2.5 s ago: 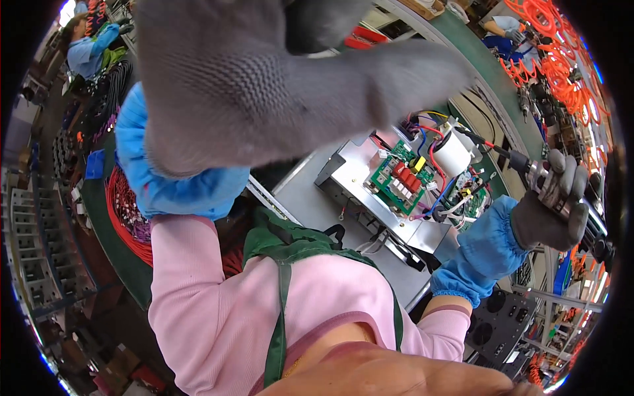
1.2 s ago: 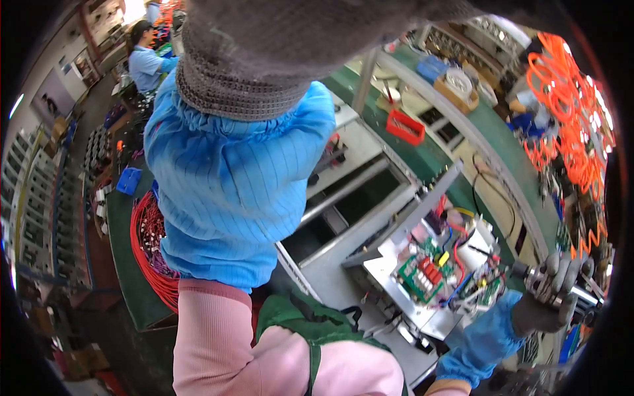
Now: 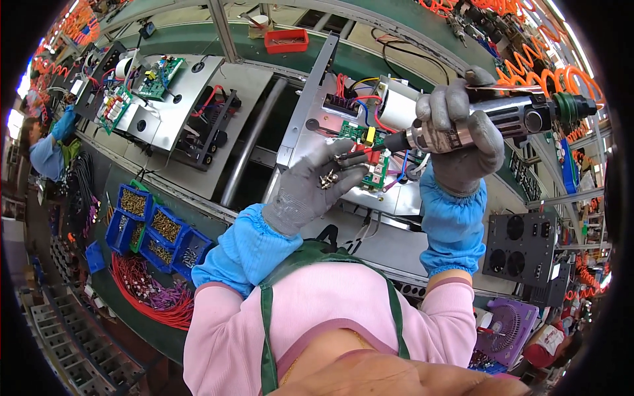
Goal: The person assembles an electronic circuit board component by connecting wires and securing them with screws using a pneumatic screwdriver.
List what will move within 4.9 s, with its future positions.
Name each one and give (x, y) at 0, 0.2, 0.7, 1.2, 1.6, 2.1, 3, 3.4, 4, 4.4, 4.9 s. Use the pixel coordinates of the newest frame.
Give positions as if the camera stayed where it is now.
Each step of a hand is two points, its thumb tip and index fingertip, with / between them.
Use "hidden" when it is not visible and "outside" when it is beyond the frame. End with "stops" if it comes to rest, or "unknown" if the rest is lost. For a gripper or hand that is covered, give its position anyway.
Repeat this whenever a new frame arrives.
pneumatic screwdriver: (485, 121) (483, 124) (479, 119) (461, 121) (413, 88) (394, 83) (392, 81) (430, 95) (457, 102) (456, 106) (447, 104)
left hand: (326, 148)/(351, 145) (326, 157)/(343, 150) (324, 154)/(339, 149) (328, 149)/(344, 149) (356, 189)/(355, 170) (360, 174)/(357, 161) (361, 174)/(354, 160) (314, 141)/(353, 162) (325, 160)/(336, 153) (326, 158)/(340, 156) (326, 156)/(339, 158)
right hand: (482, 123)/(466, 61) (480, 125)/(468, 66) (470, 121)/(462, 67) (445, 121)/(437, 68) (382, 97)/(383, 65) (362, 95)/(367, 66) (361, 91)/(364, 63) (408, 104)/(391, 66) (442, 102)/(429, 66) (445, 103)/(428, 77) (432, 99)/(405, 93)

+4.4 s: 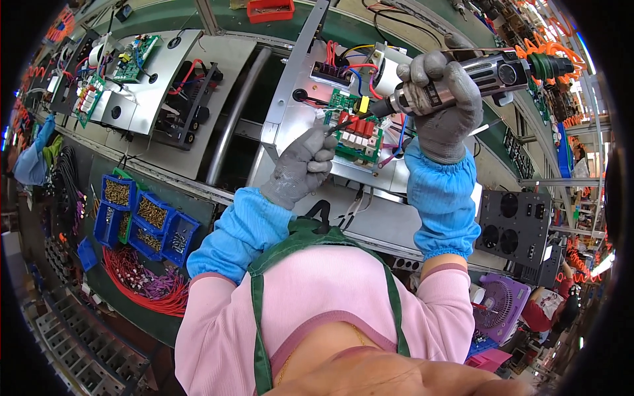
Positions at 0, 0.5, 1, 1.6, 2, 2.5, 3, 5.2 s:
pneumatic screwdriver: (468, 83) (458, 80) (399, 67) (386, 55) (420, 85) (505, 138) (511, 146) (450, 82)
left hand: (316, 133)/(331, 129) (316, 130)/(330, 131) (315, 155)/(325, 143) (316, 150)/(327, 148) (316, 145)/(326, 138) (335, 140)/(352, 138) (347, 130)/(360, 135) (378, 155)/(379, 128)
right hand: (456, 79)/(436, 48) (442, 73)/(409, 64) (361, 87)/(359, 49) (343, 80)/(341, 59) (388, 83)/(396, 40) (525, 135)/(528, 85) (539, 151)/(542, 116) (417, 100)/(410, 60)

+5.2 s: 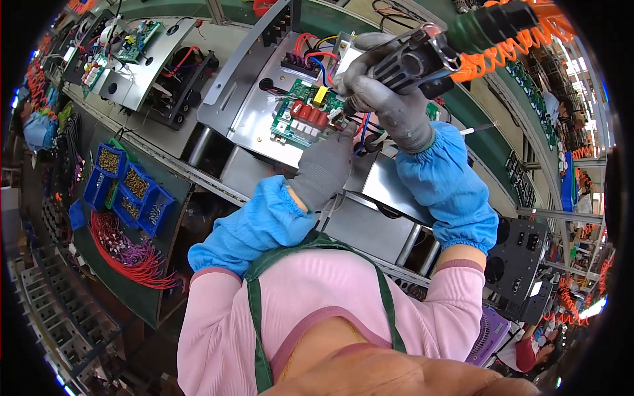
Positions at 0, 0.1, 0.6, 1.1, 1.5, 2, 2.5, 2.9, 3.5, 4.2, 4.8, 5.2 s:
pneumatic screwdriver: (404, 65) (400, 64) (360, 54) (365, 53) (465, 78) (481, 103) (486, 103) (489, 107) (480, 102) (440, 95) (396, 84) (355, 64)
purple wire: (348, 153) (348, 153) (348, 153) (348, 153) (348, 153) (348, 153) (348, 153) (348, 153) (348, 149) (348, 135) (347, 135) hidden
left hand: (343, 151)/(348, 123) (346, 149)/(349, 126) (346, 156)/(349, 133) (344, 155)/(345, 134) (311, 120)/(346, 127) (322, 142)/(336, 135) (322, 137)/(337, 132) (326, 139)/(338, 135) (338, 140)/(351, 140) (348, 136)/(360, 142) (349, 140)/(361, 151) (358, 139)/(362, 155)
right hand: (360, 84)/(357, 42) (356, 86)/(353, 43) (325, 96)/(317, 68) (329, 82)/(318, 44) (432, 84)/(417, 33) (460, 103)/(447, 42) (465, 101)/(452, 42) (478, 108)/(450, 66) (457, 105)/(450, 48) (387, 105)/(385, 47) (346, 107)/(338, 60) (319, 112)/(307, 69)

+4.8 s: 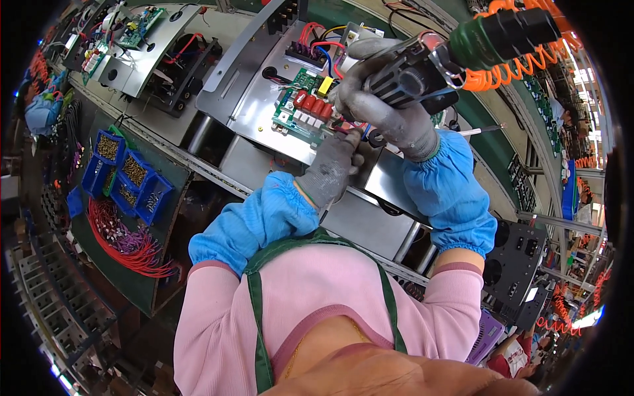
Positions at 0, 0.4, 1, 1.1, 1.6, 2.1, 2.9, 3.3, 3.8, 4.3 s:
pneumatic screwdriver: (406, 77) (363, 54) (370, 49) (368, 51) (474, 90) (495, 148) (505, 208) (519, 224) (533, 271) (531, 284)
long white-sleeved cable: (470, 132) (470, 132) (470, 132) (470, 132) (470, 132) (470, 132) (470, 132) (470, 132) (452, 138) (442, 137)
left hand: (353, 133)/(364, 145) (362, 132)/(365, 149) (365, 142)/(369, 153) (367, 137)/(368, 151) (318, 116)/(357, 139) (338, 151)/(353, 149) (350, 152)/(360, 154) (369, 117)/(380, 124) (434, 139)/(434, 128) (415, 87)/(405, 81)
right hand: (352, 99)/(346, 49) (323, 103)/(312, 57) (325, 95)/(317, 65) (324, 97)/(315, 64) (434, 99)/(417, 39) (475, 152)/(478, 85) (509, 205)/(538, 151) (530, 244)/(551, 198) (546, 299)/(536, 283) (541, 304)/(529, 299)

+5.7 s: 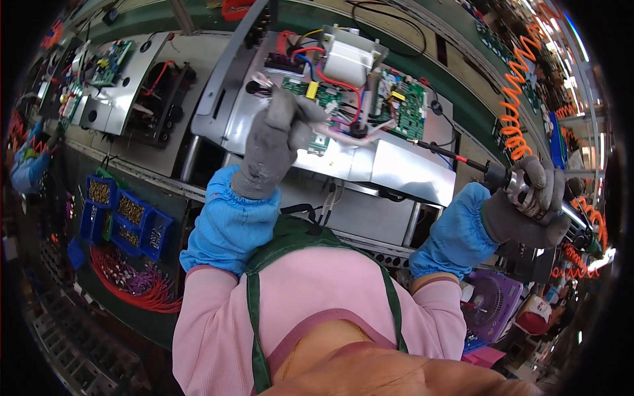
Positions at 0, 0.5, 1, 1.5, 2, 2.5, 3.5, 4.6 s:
pneumatic screwdriver: (545, 203) (404, 67) (344, 67) (296, 60) (280, 45) (315, 61) (310, 60) (341, 32)
long white-sleeved cable: (342, 138) (332, 180) (328, 178) (327, 177) (326, 178) (327, 182) (321, 180) (341, 164)
left hand: (284, 91)/(319, 111) (298, 156)/(304, 183) (298, 151)/(303, 176) (294, 157)/(286, 158) (290, 154)/(282, 157) (294, 154)/(286, 158) (286, 175)/(293, 151) (319, 171)/(310, 161)
right hand: (565, 226)/(574, 189) (397, 87)/outside (298, 89)/(298, 28) (254, 110)/(234, 64) (266, 97)/(234, 62) (282, 98)/(267, 54) (269, 103)/(260, 56) (295, 71)/(282, 40)

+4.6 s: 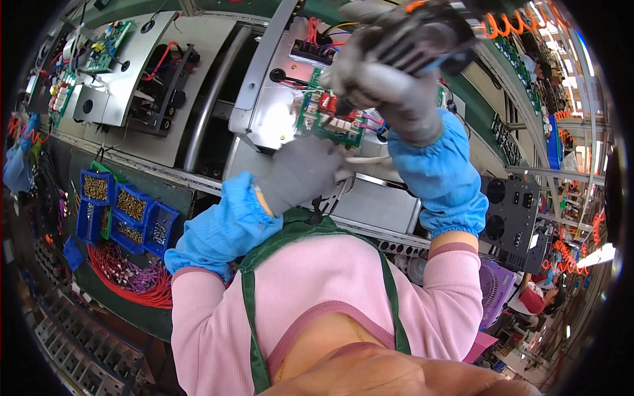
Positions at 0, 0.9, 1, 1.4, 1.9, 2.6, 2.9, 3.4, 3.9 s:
pneumatic screwdriver: (416, 45) (533, 150) (530, 147) (533, 153) (530, 158) (539, 180) (548, 194) (547, 182) (542, 160)
long white-sleeved cable: (367, 160) (313, 149) (315, 151) (348, 151) (398, 154) stops
short white-sleeved cable: hidden (413, 108) (413, 108) (413, 108) (413, 108) (413, 108) (413, 97) (397, 136) (391, 147)
left hand: (344, 166)/(334, 155) (364, 156)/(384, 129) (368, 157)/(385, 133) (380, 121)/(392, 126) (378, 141)/(385, 133) (407, 141)/(410, 126) (437, 94)/(429, 88) (384, 135)/(386, 133) (378, 118)/(387, 123)
right hand: (364, 76)/(346, 36) (534, 156)/(547, 105) (529, 148)/(530, 115) (540, 150)/(526, 137) (532, 157)/(537, 119) (548, 182)/(539, 168) (558, 202)/(567, 168) (558, 192)/(550, 177) (553, 168)/(543, 153)

